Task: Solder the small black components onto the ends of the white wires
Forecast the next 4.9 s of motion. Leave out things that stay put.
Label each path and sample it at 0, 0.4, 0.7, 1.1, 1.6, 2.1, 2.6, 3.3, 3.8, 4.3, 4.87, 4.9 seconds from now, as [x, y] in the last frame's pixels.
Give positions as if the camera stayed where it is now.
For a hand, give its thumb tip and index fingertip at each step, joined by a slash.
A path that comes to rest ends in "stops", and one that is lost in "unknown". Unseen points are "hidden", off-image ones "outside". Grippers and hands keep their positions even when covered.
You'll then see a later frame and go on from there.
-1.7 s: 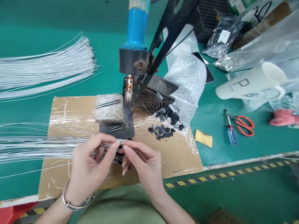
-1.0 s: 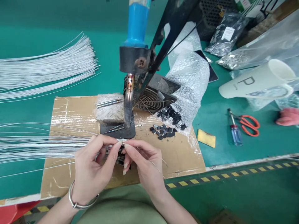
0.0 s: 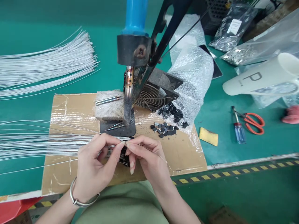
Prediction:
thin silver solder wire: [153, 153] [153, 154] [153, 152] [151, 158] [174, 153] [174, 149] [178, 147] [174, 151] [169, 154] [170, 154] [158, 156] [158, 156]
small black component: hidden hidden hidden hidden hidden hidden [156, 120] [147, 140] [141, 140] [139, 139] [128, 142] [128, 142]
left hand: [120, 145]/[119, 149] [119, 143]/[119, 147] [119, 143]/[119, 145] [119, 141]/[117, 143] [118, 140]/[119, 141] [120, 140]/[121, 140] [118, 141]/[118, 143] [121, 141]/[120, 143] [122, 142]/[120, 144] [122, 142]/[120, 146] [125, 144]/[124, 149] [124, 144]/[124, 149]
right hand: [129, 144]/[128, 148] [129, 143]/[127, 146] [129, 143]/[127, 144] [128, 141]/[124, 142] [156, 127]/[157, 126] [153, 123]/[156, 119] [157, 121]/[157, 121] [147, 138]/[146, 136] [142, 138]/[138, 137] [139, 138]/[141, 139] [131, 139]/[130, 139] [131, 139]/[131, 140]

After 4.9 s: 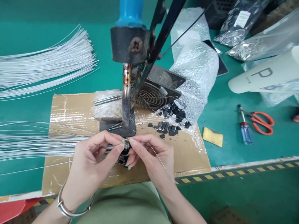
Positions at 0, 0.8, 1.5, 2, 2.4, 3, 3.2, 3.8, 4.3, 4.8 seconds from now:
thin silver solder wire: [159, 159] [156, 160] [155, 159] [152, 175] [149, 166] [155, 163] stops
white wire strands: [110, 147] [110, 147] [110, 147] [110, 143] [109, 140] [108, 134] stops
small black component: [127, 144] [126, 144] [126, 143] [125, 139] [125, 134] [125, 130] stops
left hand: [124, 145]/[123, 151] [123, 145]/[122, 151] [125, 143]/[123, 150] [124, 140]/[122, 145] [123, 137]/[122, 141] [122, 131]/[121, 134] stops
right hand: [130, 141]/[130, 141] [128, 142]/[128, 144] [133, 140]/[130, 142] [136, 147]/[135, 142] [135, 146]/[139, 154] [134, 139]/[139, 148] stops

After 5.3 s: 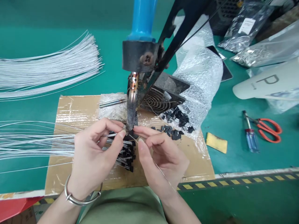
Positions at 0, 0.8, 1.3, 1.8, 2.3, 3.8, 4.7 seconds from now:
thin silver solder wire: [158, 168] [155, 172] [154, 172] [154, 171] stops

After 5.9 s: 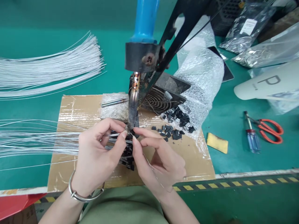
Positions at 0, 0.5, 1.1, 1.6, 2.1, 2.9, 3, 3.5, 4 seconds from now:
thin silver solder wire: [151, 168] [151, 168] [151, 168] [152, 141] [155, 167] stops
right hand: [135, 142]/[137, 146] [136, 141]/[136, 146] [135, 142]/[136, 147] [158, 140]/[153, 139] [139, 146]/[141, 152] [139, 146]/[141, 152] [139, 146]/[141, 152] stops

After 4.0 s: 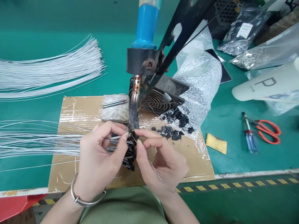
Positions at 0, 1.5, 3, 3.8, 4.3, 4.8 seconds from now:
thin silver solder wire: [154, 168] [153, 168] [195, 158] [196, 163] [168, 179] [154, 174]
white wire strands: hidden hidden [35, 77] [28, 80] [59, 149] [103, 158]
left hand: [125, 135]/[127, 139] [125, 136]/[126, 140] [45, 70]/[45, 73] [41, 76]/[43, 81] [75, 153]/[71, 160] [86, 156]/[84, 164]
right hand: [139, 146]/[140, 150] [137, 146]/[138, 151] [179, 133]/[179, 138] [180, 134]/[181, 139] [148, 157]/[142, 163] [123, 162]/[128, 165]

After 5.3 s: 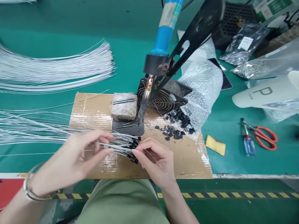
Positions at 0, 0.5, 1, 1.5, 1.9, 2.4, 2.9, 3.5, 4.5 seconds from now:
thin silver solder wire: [156, 163] [159, 161] [165, 157] [160, 162] [160, 161] [160, 159] [161, 156] [162, 156] [159, 157]
white wire strands: [117, 148] [121, 146] [123, 145] [122, 144] [121, 144] [122, 144] [123, 144] [123, 143] [121, 142]
left hand: [112, 151]/[114, 144] [134, 147]/[134, 154] [133, 146]/[133, 151] [131, 143]/[132, 149] [131, 144]/[132, 149] [131, 144]/[129, 148] [131, 144]/[129, 150] [132, 143]/[131, 148] [129, 141]/[128, 145]
right hand: [133, 151]/[136, 158] [136, 149]/[139, 155] [152, 139]/[140, 148] [138, 148]/[137, 149] [139, 148]/[137, 149] [139, 145]/[135, 142] [140, 144]/[137, 145] [141, 142]/[137, 145] [138, 143]/[135, 143]

